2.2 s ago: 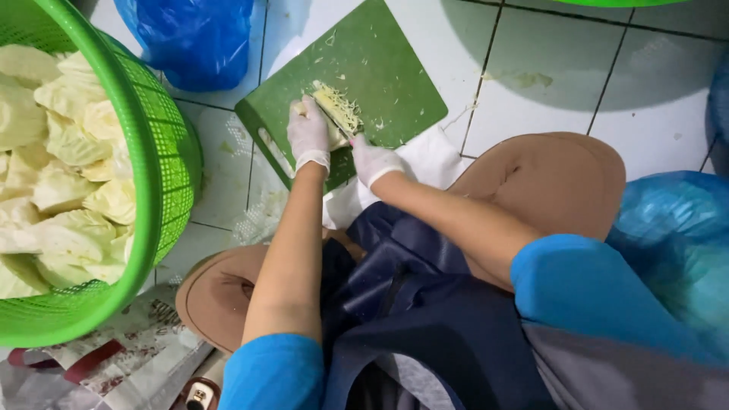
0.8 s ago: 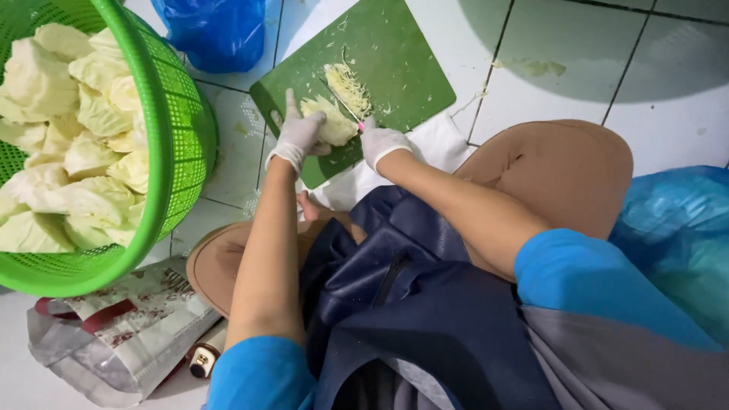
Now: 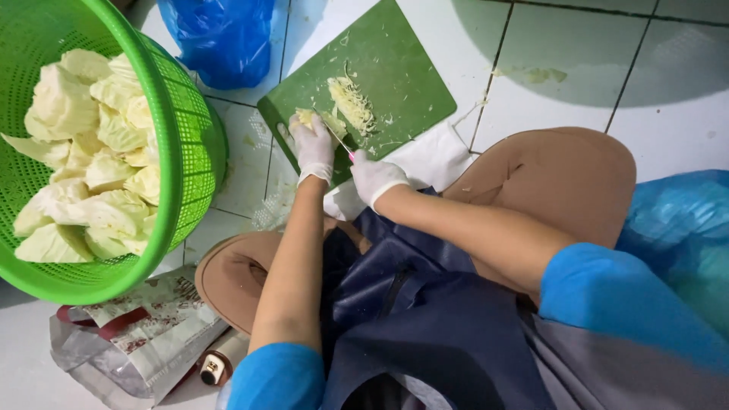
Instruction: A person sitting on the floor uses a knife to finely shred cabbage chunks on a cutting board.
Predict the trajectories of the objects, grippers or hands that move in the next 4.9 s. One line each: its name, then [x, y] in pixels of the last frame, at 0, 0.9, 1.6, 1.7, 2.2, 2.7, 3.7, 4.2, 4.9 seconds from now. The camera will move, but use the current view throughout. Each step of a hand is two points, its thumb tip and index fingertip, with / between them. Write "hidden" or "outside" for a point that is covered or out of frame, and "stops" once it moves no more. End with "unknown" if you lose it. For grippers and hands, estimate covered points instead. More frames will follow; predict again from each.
pale cabbage chunk: [321, 124] [323, 127] [320, 126] [319, 123] [323, 125] [324, 130] [316, 134] [317, 142] [325, 141]
left hand: [318, 117]/[302, 117] [317, 111]/[301, 115] [304, 116]/[293, 120] [304, 109]/[292, 109] [305, 103]/[288, 97] [307, 108]/[294, 102] [305, 123]/[296, 126] [305, 124]/[299, 128] [311, 119]/[302, 127]

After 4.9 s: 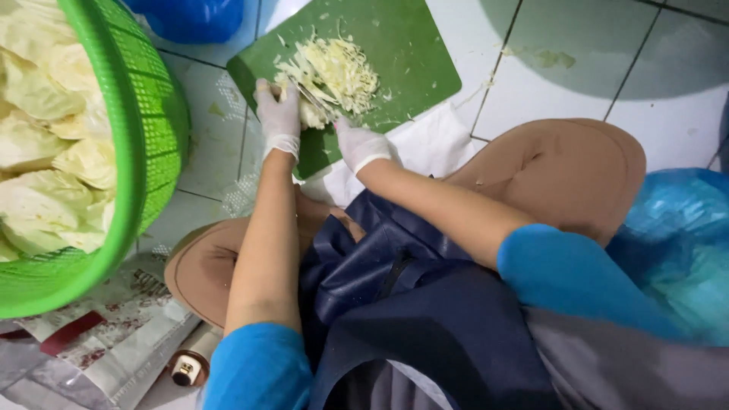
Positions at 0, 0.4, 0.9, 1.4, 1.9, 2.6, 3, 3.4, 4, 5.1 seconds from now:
knife with pink handle: [323, 107] [330, 104] [320, 94] [323, 95] [320, 123] [323, 122] [323, 120] [323, 121] [318, 118] [318, 117]
left hand: [288, 82]/[277, 90] [291, 80]/[278, 91] [290, 81]/[279, 92] [290, 87]/[284, 99] [291, 94]/[283, 98] [294, 100]/[288, 109] [285, 105]/[273, 112] [303, 121]/[290, 114] [311, 126]/[297, 113] [313, 126]/[298, 110]
right hand: [343, 135]/[351, 132] [349, 129]/[356, 125] [336, 123]/[351, 122] [336, 120]/[352, 108] [352, 151]/[353, 146] [349, 147]/[349, 143] [349, 140]/[355, 129] [345, 139]/[353, 123] [353, 139]/[357, 135] [345, 138]/[348, 135]

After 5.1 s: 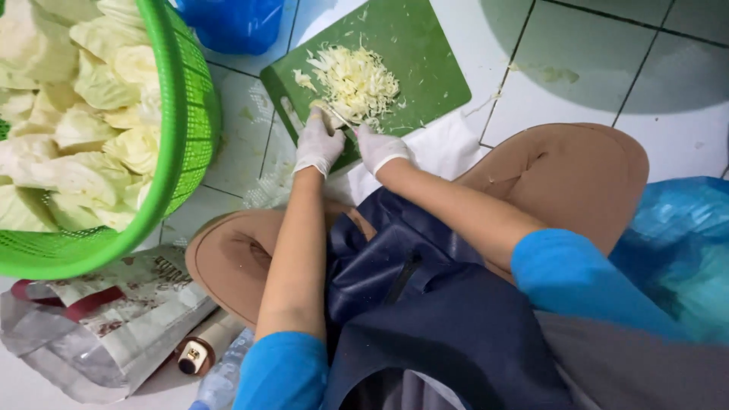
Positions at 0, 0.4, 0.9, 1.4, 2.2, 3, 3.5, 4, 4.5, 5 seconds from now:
knife with pink handle: [344, 121] [340, 124] [342, 132] [344, 123] [342, 115] [347, 92] [343, 96] [335, 114] [326, 116] [370, 81]
pile of shredded cabbage: [357, 82] [357, 82] [357, 82] [357, 82] [357, 82] [357, 82] [349, 87] [351, 85] [383, 77] [399, 66]
left hand: [337, 131]/[324, 116] [330, 119]/[325, 110] [318, 113]/[318, 119] [321, 122]/[317, 119] [340, 133]/[317, 124] [296, 82]/[278, 76] [76, 69]/[49, 56] [90, 155]/[67, 144] [104, 151]/[78, 143] [113, 148]/[94, 143]
right hand: [368, 140]/[370, 139] [365, 145]/[368, 144] [368, 157]/[371, 155] [358, 144]/[369, 143] [358, 133]/[370, 132] [362, 115]/[378, 112] [358, 120]/[369, 119] [349, 134]/[363, 136] [336, 138]/[347, 133] [375, 107]/[389, 110]

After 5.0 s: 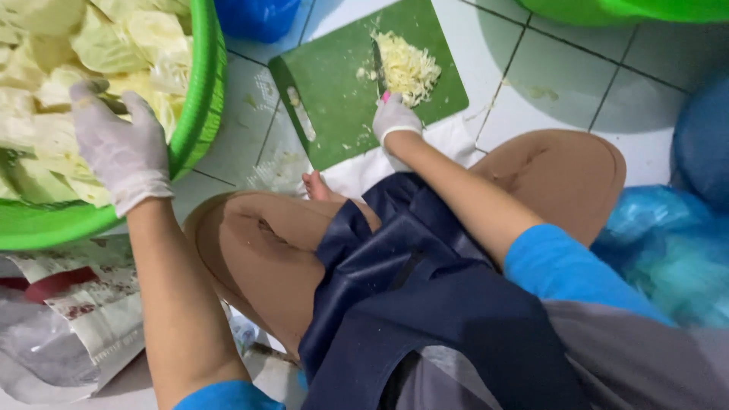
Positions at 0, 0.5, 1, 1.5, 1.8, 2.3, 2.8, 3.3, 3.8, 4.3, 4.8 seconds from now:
knife with pink handle: [380, 77] [385, 111] [389, 103] [379, 100] [362, 117] [379, 107] [376, 113] [385, 102] [380, 113] [386, 124] [382, 122]
pale cabbage wedge: [57, 137] [59, 139] [61, 141] [42, 155] [43, 106] [357, 101] [365, 95] [357, 107] [356, 109] stops
left hand: [124, 97]/[105, 86] [91, 109]/[74, 95] [75, 129]/outside [40, 143]/outside [94, 127]/[59, 82] [354, 102]/[351, 79] [367, 74]/[355, 85] [353, 87]/[337, 89] [352, 90]/[337, 90] [349, 96]/[339, 98] [347, 94]/[338, 95]
right hand: [383, 102]/[394, 108] [410, 125]/[413, 122] [416, 122]/[419, 121] [402, 123]/[403, 119] [384, 134]/[391, 135] [386, 134]/[395, 134] [387, 140]/[397, 142] [396, 136]/[399, 138] [392, 138]/[394, 142] [397, 150]/[399, 154] [390, 153]/[395, 158]

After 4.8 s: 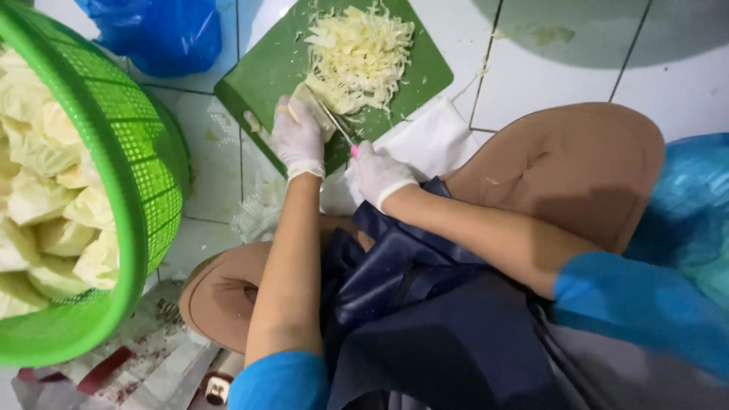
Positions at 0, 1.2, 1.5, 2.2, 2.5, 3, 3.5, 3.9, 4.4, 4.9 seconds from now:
knife with pink handle: [339, 128] [326, 124] [328, 126] [326, 120] [324, 123] [325, 126] [324, 132] [325, 126] [325, 130] [322, 120]
pale cabbage wedge: [312, 113] [306, 135] [307, 128] [302, 118] [303, 121] [303, 123] [307, 137] [305, 129] stops
left hand: [297, 100]/[292, 99] [297, 117]/[275, 111] [299, 105]/[290, 106] [296, 90]/[294, 101] [291, 94]/[289, 101] [285, 93]/[278, 99] [292, 116]/[288, 114] [298, 108]/[293, 112] [287, 112]/[277, 111] [296, 122]/[282, 114]
right hand: [356, 163]/[368, 161] [355, 150]/[357, 146] [357, 162]/[358, 158] [347, 146]/[355, 146] [346, 149]/[355, 147] [346, 138]/[358, 145] [340, 156]/[357, 150] [348, 154]/[356, 147] [348, 148]/[353, 149] [342, 143]/[353, 141]

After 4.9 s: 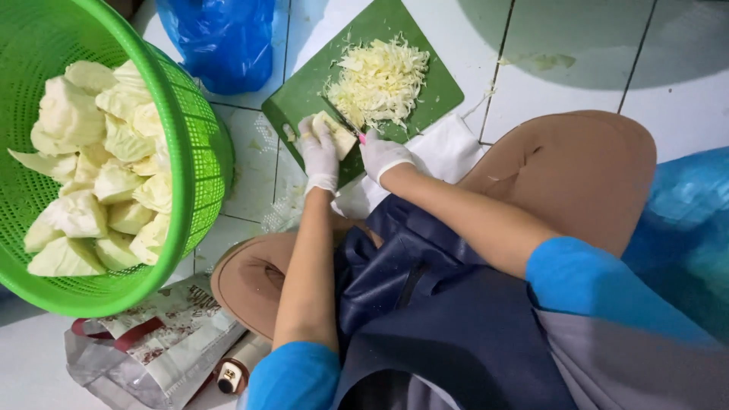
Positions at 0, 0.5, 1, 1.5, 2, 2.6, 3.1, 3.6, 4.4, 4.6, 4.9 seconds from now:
knife with pink handle: [347, 124] [344, 126] [344, 140] [344, 143] [342, 136] [340, 137] [356, 133] [346, 144] [338, 145] [330, 143] [337, 141]
pale cabbage wedge: [334, 134] [323, 126] [332, 126] [328, 128] [324, 120] [322, 130] [327, 128] [336, 133] stops
left hand: [325, 125]/[314, 118] [335, 134]/[307, 117] [345, 146]/[324, 134] [336, 145]/[307, 122] [337, 140]/[309, 123] [329, 136]/[300, 125] [337, 141]/[320, 126] [333, 132]/[310, 131] [331, 147]/[316, 137] [339, 140]/[323, 135] [341, 140]/[326, 131]
right hand: [363, 145]/[374, 145] [369, 150]/[371, 149] [370, 173]/[372, 167] [364, 173]/[371, 173] [355, 158]/[365, 159] [363, 161]/[370, 161] [364, 148]/[373, 145] [372, 165]/[372, 165] [369, 164]/[367, 156] [365, 173]/[363, 161] [374, 170]/[372, 161]

